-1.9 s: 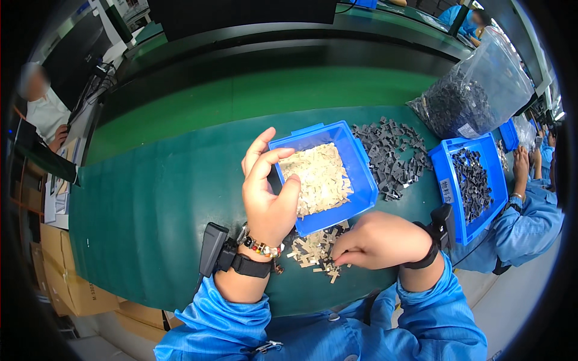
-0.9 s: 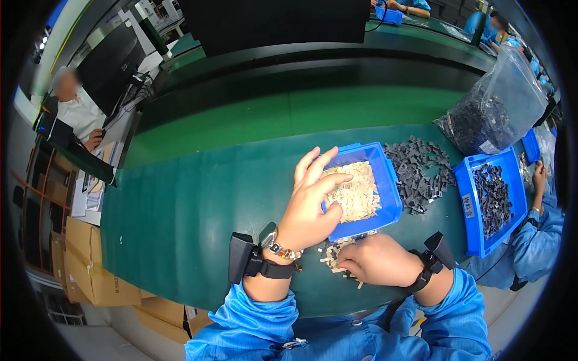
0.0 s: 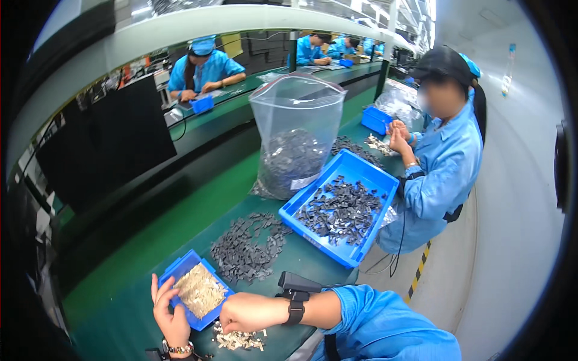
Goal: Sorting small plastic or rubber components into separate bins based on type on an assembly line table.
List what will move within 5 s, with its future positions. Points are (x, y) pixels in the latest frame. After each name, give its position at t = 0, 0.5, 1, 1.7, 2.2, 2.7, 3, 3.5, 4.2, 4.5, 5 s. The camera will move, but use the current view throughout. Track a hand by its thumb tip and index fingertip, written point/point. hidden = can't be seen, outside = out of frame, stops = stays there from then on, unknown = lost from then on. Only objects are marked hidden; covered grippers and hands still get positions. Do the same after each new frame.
small black part with beige backing: hidden hidden (194, 283) (198, 295) stops
right hand: (227, 331)/(230, 328) (215, 300)/(213, 302) (202, 286)/(192, 282) (206, 297)/(201, 295) (212, 288)/(208, 289) (210, 294)/(204, 291) (210, 290)/(203, 289) (209, 297)/(208, 298) (212, 298)/(206, 300) (210, 291)/(208, 292) (217, 290)/(203, 292)

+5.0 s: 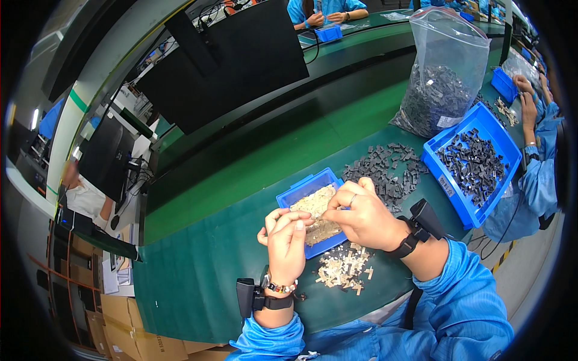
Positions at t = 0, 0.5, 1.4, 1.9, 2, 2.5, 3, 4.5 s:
right hand: (341, 219)/(326, 218) (330, 224)/(326, 221) (392, 171)/(382, 158) (396, 169)/(387, 148) (395, 167)/(388, 145) (393, 172)/(386, 144) (366, 179)/(359, 147) (328, 228)/(324, 227)

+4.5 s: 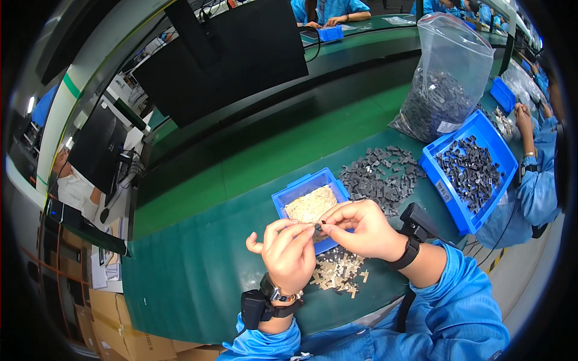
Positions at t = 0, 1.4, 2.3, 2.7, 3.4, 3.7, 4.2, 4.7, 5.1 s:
left hand: (308, 233)/(313, 232) (307, 237)/(306, 239) (291, 228)/(291, 208) (286, 234)/(290, 203) (280, 232)/(281, 204) (288, 228)/(275, 208) (398, 319)/(392, 266) (378, 346)/(368, 274) (411, 334)/(403, 292)
right hand: (324, 229)/(320, 228) (320, 245)/(312, 232) (391, 165)/(407, 199) (361, 236)/(365, 230) (354, 250)/(358, 244) (340, 241)/(345, 230) (317, 269)/(319, 265) (294, 315)/(291, 308) (425, 252)/(428, 247)

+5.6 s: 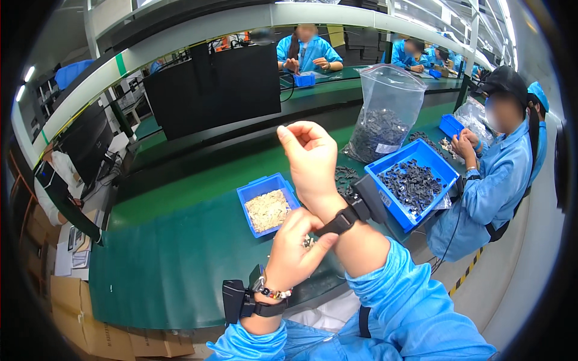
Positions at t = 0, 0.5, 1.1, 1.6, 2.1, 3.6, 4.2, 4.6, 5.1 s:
small black part with beige backing: hidden hidden hidden hidden (309, 235) (288, 238) (279, 223) (270, 214) (274, 220)
left hand: (334, 238)/(320, 231) (332, 247)/(334, 246) (368, 243)/(363, 246) (372, 291)/(367, 285) (223, 195)/(219, 185) (290, 242)/(291, 236) (274, 229)/(273, 227) (272, 225)/(266, 219) (274, 228)/(272, 224)
right hand: (279, 129)/(283, 131) (296, 111)/(297, 114) (272, 150)/(273, 148) (302, 243)/(306, 240) (313, 238)/(311, 231) (299, 235)/(294, 239) (293, 225)/(288, 223) (280, 214)/(273, 211) (279, 218)/(274, 215)

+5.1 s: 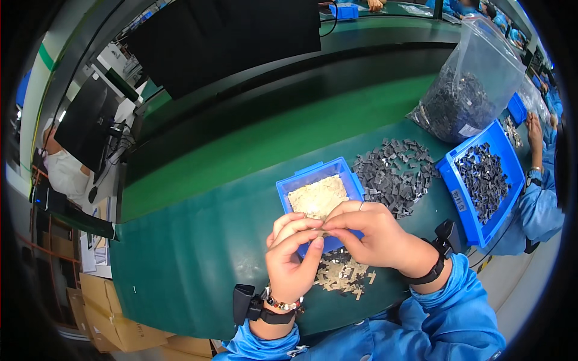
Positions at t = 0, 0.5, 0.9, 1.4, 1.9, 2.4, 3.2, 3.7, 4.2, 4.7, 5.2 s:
small black part with beige backing: (323, 233) (315, 230) (316, 228) (319, 223) (318, 228) (321, 228) (331, 223) (358, 184) hidden hidden hidden
left hand: (322, 239)/(320, 235) (317, 238)/(317, 237) (316, 237)/(314, 237) (308, 233)/(307, 234) (315, 235)/(312, 233) (316, 237)/(317, 233) (307, 236)/(307, 232) (300, 241)/(309, 227) (301, 238)/(306, 222) (285, 240)/(298, 211) (289, 243)/(302, 213)
right hand: (331, 233)/(325, 229) (330, 240)/(322, 231) (329, 241)/(321, 232) (341, 223)/(335, 219) (331, 236)/(326, 231) (332, 238)/(326, 233) (346, 224)/(340, 222) (375, 188)/(362, 184) (391, 223)/(380, 218) (366, 252)/(366, 244) (374, 247)/(370, 248)

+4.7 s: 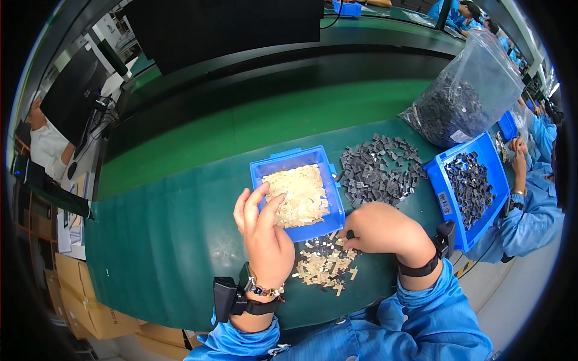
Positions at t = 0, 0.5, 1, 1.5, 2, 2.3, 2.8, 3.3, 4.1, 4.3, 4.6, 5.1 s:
small black part with beige backing: hidden (349, 242) (319, 224) (314, 223) (312, 216) (313, 220) (309, 221) (311, 218) (311, 221) (311, 221) (311, 222) (324, 215)
left hand: (266, 227)/(282, 197) (269, 230)/(286, 200) (312, 234)/(316, 231) (309, 231)/(310, 229) (302, 226)/(301, 220) (308, 231)/(309, 228) (308, 230)/(307, 229) (304, 228)/(303, 226) (306, 226)/(301, 225) (308, 230)/(305, 227) (306, 229)/(306, 227) (293, 223)/(291, 223)
right hand: (348, 246)/(348, 238) (357, 241)/(353, 242) (326, 231)/(325, 228) (324, 227)/(322, 225) (327, 218)/(327, 217) (322, 225)/(320, 222) (320, 229)/(313, 222) (322, 221)/(320, 217) (320, 229)/(318, 225) (321, 229)/(318, 226) (321, 230)/(317, 226) (331, 219)/(330, 217)

